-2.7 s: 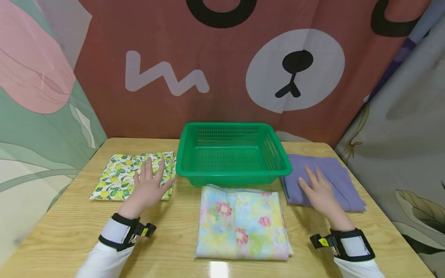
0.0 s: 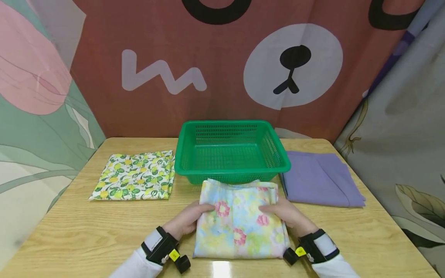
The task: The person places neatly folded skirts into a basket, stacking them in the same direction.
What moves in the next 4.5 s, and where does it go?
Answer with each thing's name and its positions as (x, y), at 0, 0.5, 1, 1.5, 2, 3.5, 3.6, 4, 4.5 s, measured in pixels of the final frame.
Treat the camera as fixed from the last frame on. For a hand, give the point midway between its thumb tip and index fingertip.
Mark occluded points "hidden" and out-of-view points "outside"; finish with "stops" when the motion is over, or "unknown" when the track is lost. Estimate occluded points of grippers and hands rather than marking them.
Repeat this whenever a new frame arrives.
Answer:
pastel floral folded skirt: (241, 219) (243, 210) (240, 173) (236, 146) (235, 150) (228, 153) stops
left hand: (222, 205) (220, 200) (209, 167) (206, 141) (207, 150) (209, 156) (209, 156) (210, 154) (209, 152)
right hand: (260, 204) (264, 193) (269, 165) unknown

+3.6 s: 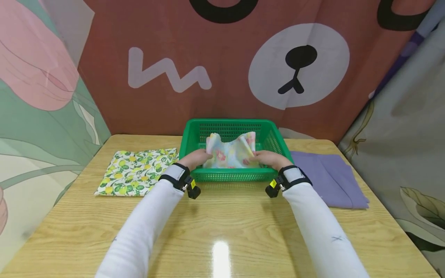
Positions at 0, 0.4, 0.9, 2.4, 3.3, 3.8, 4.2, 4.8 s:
left hand: (213, 154) (214, 153) (212, 151) (199, 165) (212, 197) (210, 216) (211, 218) (195, 192)
right hand: (249, 161) (252, 158) (256, 155) (258, 164) (268, 191) (267, 213) stops

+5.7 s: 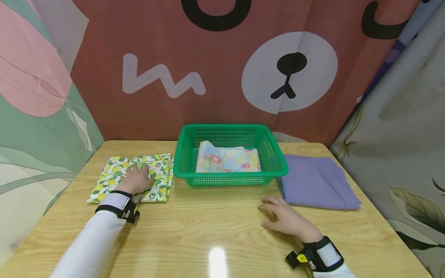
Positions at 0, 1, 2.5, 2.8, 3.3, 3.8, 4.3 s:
lemon-print folded skirt: (133, 178) (133, 178) (129, 205) (134, 215) (149, 221) (164, 226) (184, 226)
left hand: (152, 173) (152, 175) (150, 203) (157, 213) (172, 220) (188, 226) (207, 226)

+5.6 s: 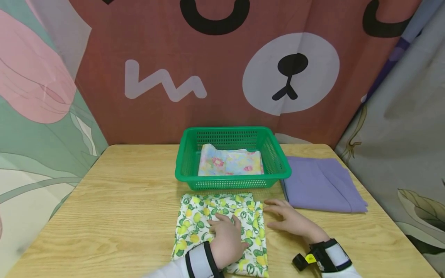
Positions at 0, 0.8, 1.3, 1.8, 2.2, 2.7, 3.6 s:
lemon-print folded skirt: (221, 232) (232, 229) (232, 228) (232, 228) (232, 228) (232, 228) (238, 230)
left hand: (244, 233) (255, 229) (234, 225) (204, 207) (196, 200) (203, 206) (218, 210)
right hand: (265, 218) (268, 213) (268, 212) (268, 212) (268, 212) (270, 209) (258, 211)

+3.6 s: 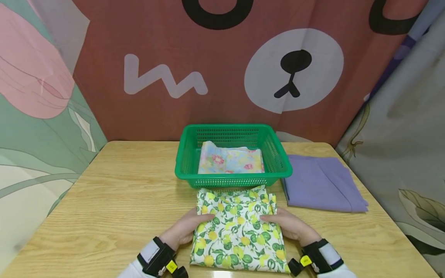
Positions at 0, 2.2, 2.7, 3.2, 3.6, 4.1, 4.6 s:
lemon-print folded skirt: (238, 229) (240, 220) (239, 196) (240, 164) (239, 153) (235, 147) (234, 147)
left hand: (218, 209) (217, 203) (214, 192) (209, 165) (206, 154) (203, 147) (206, 147)

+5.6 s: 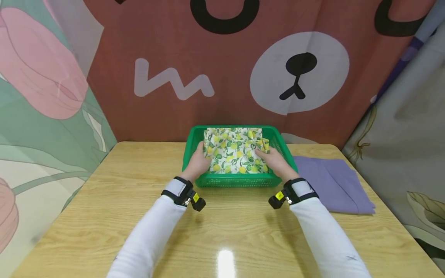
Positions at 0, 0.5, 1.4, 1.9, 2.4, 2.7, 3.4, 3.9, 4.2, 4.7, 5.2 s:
left hand: (210, 150) (211, 153) (219, 162) (219, 160) (219, 154) (219, 155) (215, 174) (210, 185) (212, 196) (210, 214) (209, 215)
right hand: (257, 149) (255, 152) (254, 160) (255, 157) (257, 152) (259, 152) (275, 173) (283, 188) (280, 197) (274, 211) (271, 215)

